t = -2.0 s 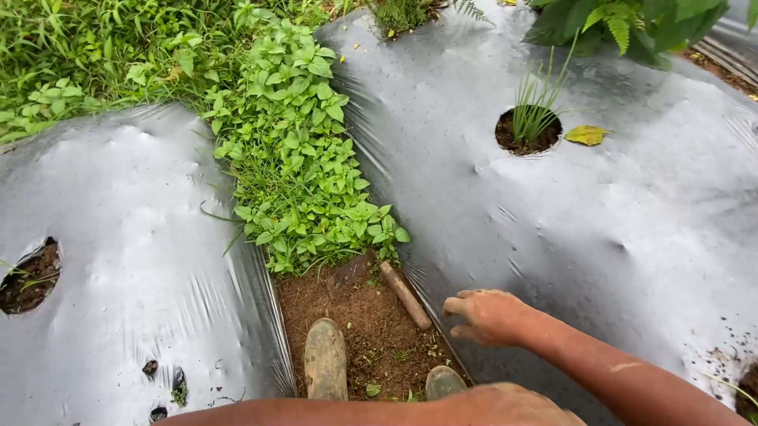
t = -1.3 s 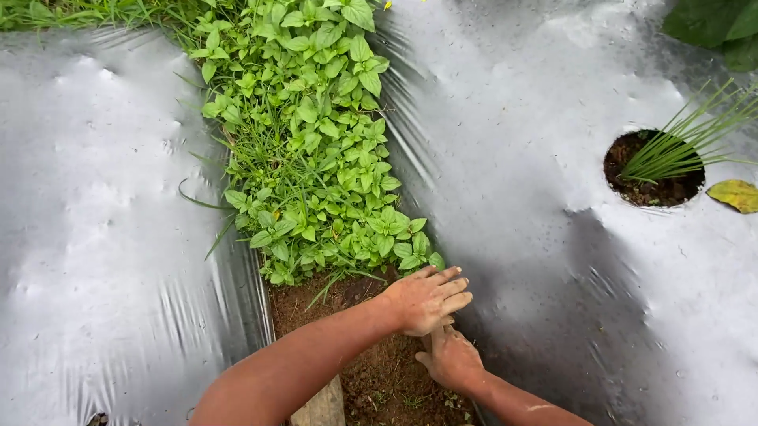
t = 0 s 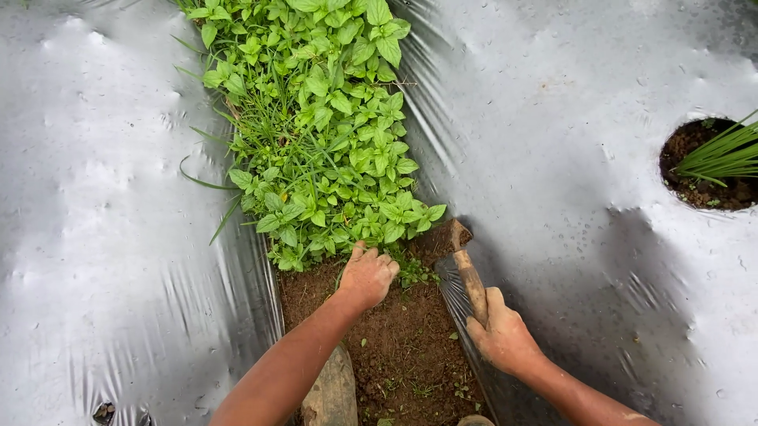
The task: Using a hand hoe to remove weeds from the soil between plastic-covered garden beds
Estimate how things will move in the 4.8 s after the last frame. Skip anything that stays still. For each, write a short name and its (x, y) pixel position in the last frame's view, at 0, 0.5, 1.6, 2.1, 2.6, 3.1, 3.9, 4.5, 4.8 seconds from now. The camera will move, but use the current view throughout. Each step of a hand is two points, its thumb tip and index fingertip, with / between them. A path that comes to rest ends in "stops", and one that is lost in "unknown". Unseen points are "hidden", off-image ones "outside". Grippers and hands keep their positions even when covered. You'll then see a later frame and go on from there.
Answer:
hand hoe with wooden handle: (463, 259) (468, 246) (478, 242) (474, 243) (483, 249) (486, 242) (506, 243) (504, 242) (500, 243)
bunch of loose green weeds: (411, 272) (411, 272) (436, 281) (432, 292) (409, 288) (445, 279) (435, 270) (442, 287) (436, 283)
left hand: (379, 276)/(389, 274) (377, 282)/(388, 277) (421, 291)/(425, 267) (401, 287)/(423, 283) (380, 283)/(394, 274) (410, 277)/(423, 267) (398, 272)/(405, 264) (394, 281)/(435, 271) (392, 274)/(410, 269)
right hand: (474, 316)/(489, 312) (476, 306)/(494, 305) (489, 311)/(500, 300) (485, 307)/(497, 300) (492, 312)/(503, 307) (492, 306)/(503, 301) (503, 310)/(513, 303) (501, 308)/(507, 295) (497, 310)/(505, 296)

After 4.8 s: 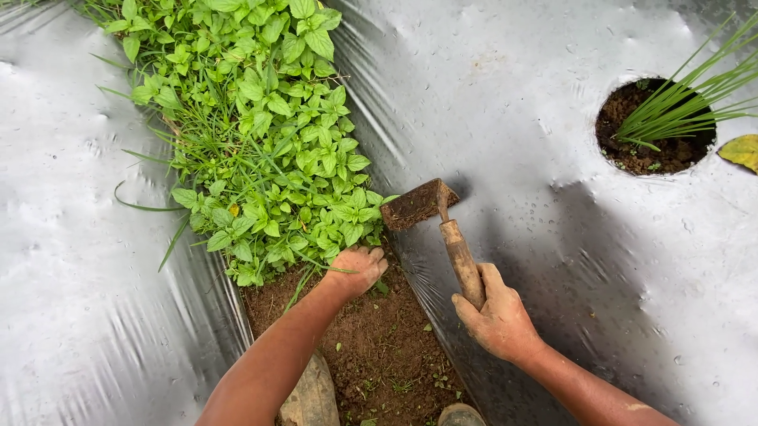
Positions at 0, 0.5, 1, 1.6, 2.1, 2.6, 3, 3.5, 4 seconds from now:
hand hoe with wooden handle: (451, 232) (415, 259) (420, 321) (401, 315) (406, 335) (392, 355) (406, 326) (396, 315) (393, 305)
bunch of loose green weeds: (380, 285) (302, 354) (226, 403) (232, 403) (240, 399) stops
left hand: (359, 273)/(378, 265) (336, 291)/(348, 285) (314, 318)/(332, 313) (305, 337)/(317, 332) (303, 348)/(317, 342) (306, 345)/(337, 324) (318, 354)/(330, 346) (300, 342)/(307, 339) (301, 352)/(309, 343)
right hand: (456, 300)/(464, 284) (412, 318)/(426, 308) (375, 349)/(390, 348) (355, 335)/(367, 337) (358, 365)/(371, 363) (351, 386)/(367, 376) (353, 345)/(367, 346) (350, 346)/(363, 344) (351, 343)/(362, 339)

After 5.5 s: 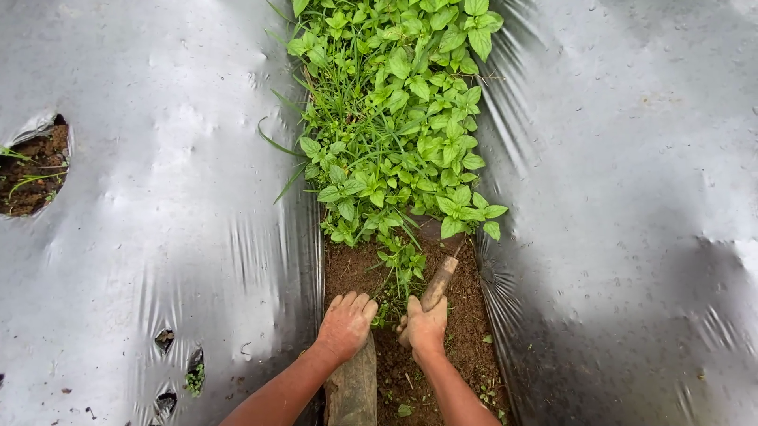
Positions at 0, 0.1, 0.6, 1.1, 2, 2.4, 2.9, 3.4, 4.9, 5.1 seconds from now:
hand hoe with wooden handle: (449, 265) (463, 282) (461, 273) (429, 323) (466, 274) (474, 263) (462, 268) (408, 269) (424, 242) (448, 226)
bunch of loose green weeds: (398, 284) (398, 284) (398, 284) (401, 303) (381, 295) stops
left hand: (359, 317)/(367, 317) (357, 317)/(367, 317) (358, 318)/(367, 319) (378, 333)/(411, 317) (370, 323)/(375, 318) (362, 324)/(372, 317) (360, 319)/(368, 314) (359, 318)/(365, 313) (360, 319)/(364, 314) (354, 313)/(360, 310)
right hand: (413, 300)/(424, 296) (423, 308)/(433, 303) (424, 308)/(432, 306) (404, 365)/(413, 364) (428, 307)/(438, 305) (435, 300)/(446, 295) (414, 307)/(424, 304) (391, 311)/(399, 302) (400, 275)/(408, 270) (404, 257)/(416, 255)

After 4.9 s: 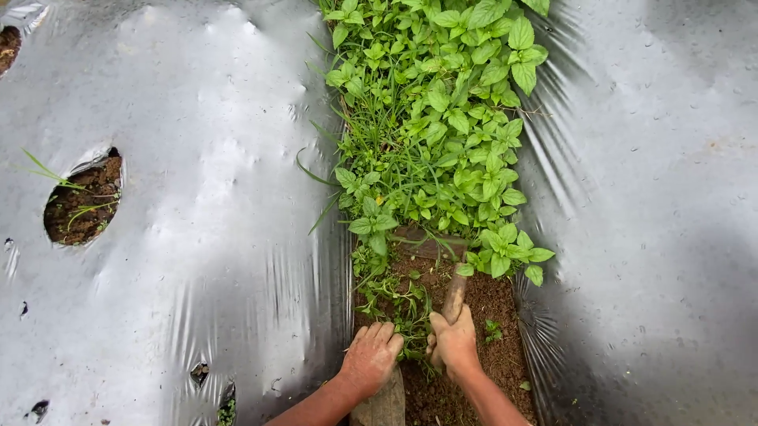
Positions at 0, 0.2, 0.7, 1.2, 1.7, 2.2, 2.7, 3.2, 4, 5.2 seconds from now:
hand hoe with wooden handle: (459, 275) (485, 259) (446, 269) (444, 288) (468, 252) (500, 246) (463, 268) (441, 316) (484, 246) (476, 231)
bunch of loose green weeds: (403, 314) (403, 314) (403, 314) (403, 314) (403, 314) (403, 314) (403, 314) (409, 327) (402, 331) (402, 331)
left hand: (388, 349)/(393, 344) (383, 343)/(388, 340) (367, 322)/(374, 318) (369, 320)/(379, 311) (362, 324)/(374, 319) (361, 324)/(374, 319) (360, 324)/(374, 319) (366, 327)/(404, 304) (367, 330)/(376, 327) (364, 330)/(370, 328)
right hand: (433, 309)/(441, 303) (438, 289)/(450, 287) (425, 316)/(433, 303) (434, 340)/(438, 329) (439, 292)/(449, 285) (450, 278)/(463, 273) (445, 316)/(450, 308) (429, 371)/(439, 353) (440, 287)/(452, 277) (429, 273)/(441, 264)

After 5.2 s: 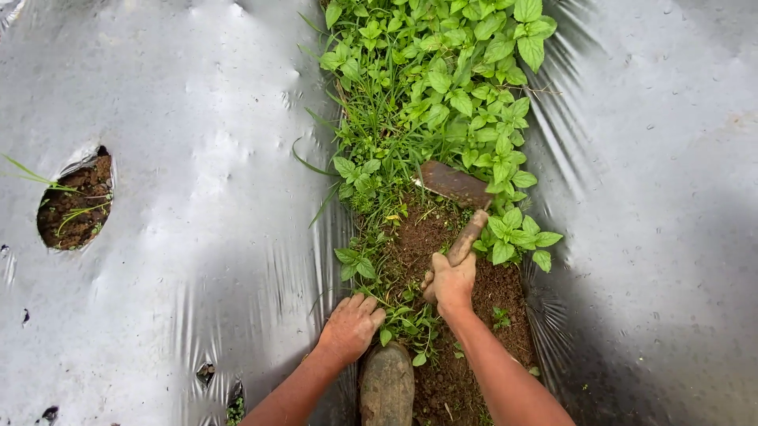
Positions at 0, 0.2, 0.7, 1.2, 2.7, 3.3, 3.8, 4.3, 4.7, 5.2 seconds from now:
hand hoe with wooden handle: (480, 219) (453, 230) (445, 212) (455, 247) (451, 288) (447, 259) (457, 293) (435, 300) (506, 260) (486, 317)
bunch of loose green weeds: (409, 323) (409, 323) (409, 323) (409, 323) (408, 319) (407, 327) (412, 337) (417, 352) (465, 396) (444, 388)
left hand: (368, 321)/(375, 318) (366, 320)/(374, 318) (367, 321)/(375, 318) (368, 318)/(377, 318) (367, 317)/(397, 298) (363, 319)/(380, 312) (369, 341)/(385, 334) (377, 350)/(397, 330) (440, 385)/(450, 381) (400, 381)/(422, 371)
right hand: (433, 263)/(444, 253) (430, 276)/(440, 263) (415, 253)/(427, 246) (423, 291)/(434, 281) (447, 345)/(450, 331) (442, 310)/(446, 291) (466, 351)/(471, 338) (453, 360)/(455, 345) (484, 323)/(495, 315) (499, 378)/(507, 369)

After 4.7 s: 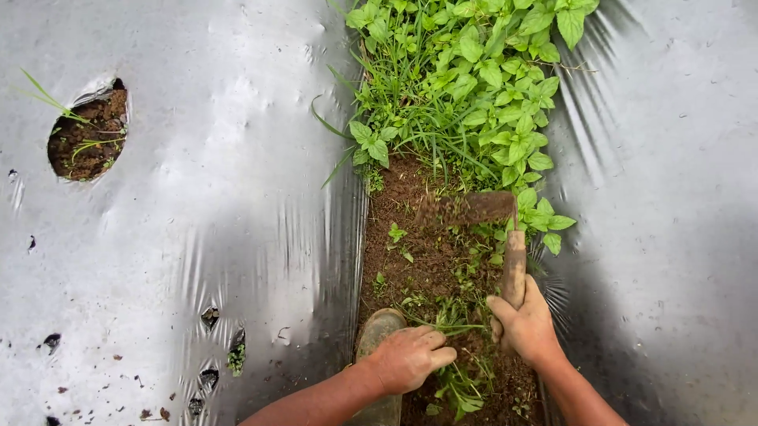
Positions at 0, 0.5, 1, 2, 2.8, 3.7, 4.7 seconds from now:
hand hoe with wooden handle: (515, 240) (487, 296) (449, 272) (524, 273) (520, 244) stops
bunch of loose green weeds: (458, 369) (439, 361) (437, 363) (442, 359) (432, 341) (426, 277) (418, 279)
left hand: (436, 357)/(446, 354) (396, 350)/(419, 343) (403, 355)/(423, 348) (415, 348)/(431, 330) (408, 330)/(424, 313) (416, 287)/(407, 268) (420, 289)/(400, 256)
right hand: (487, 299)/(499, 292) (496, 353)/(504, 346) (463, 332)/(464, 314) (489, 330)/(499, 317) (456, 367)/(464, 297) (476, 289)/(457, 242) (439, 286)/(466, 253)

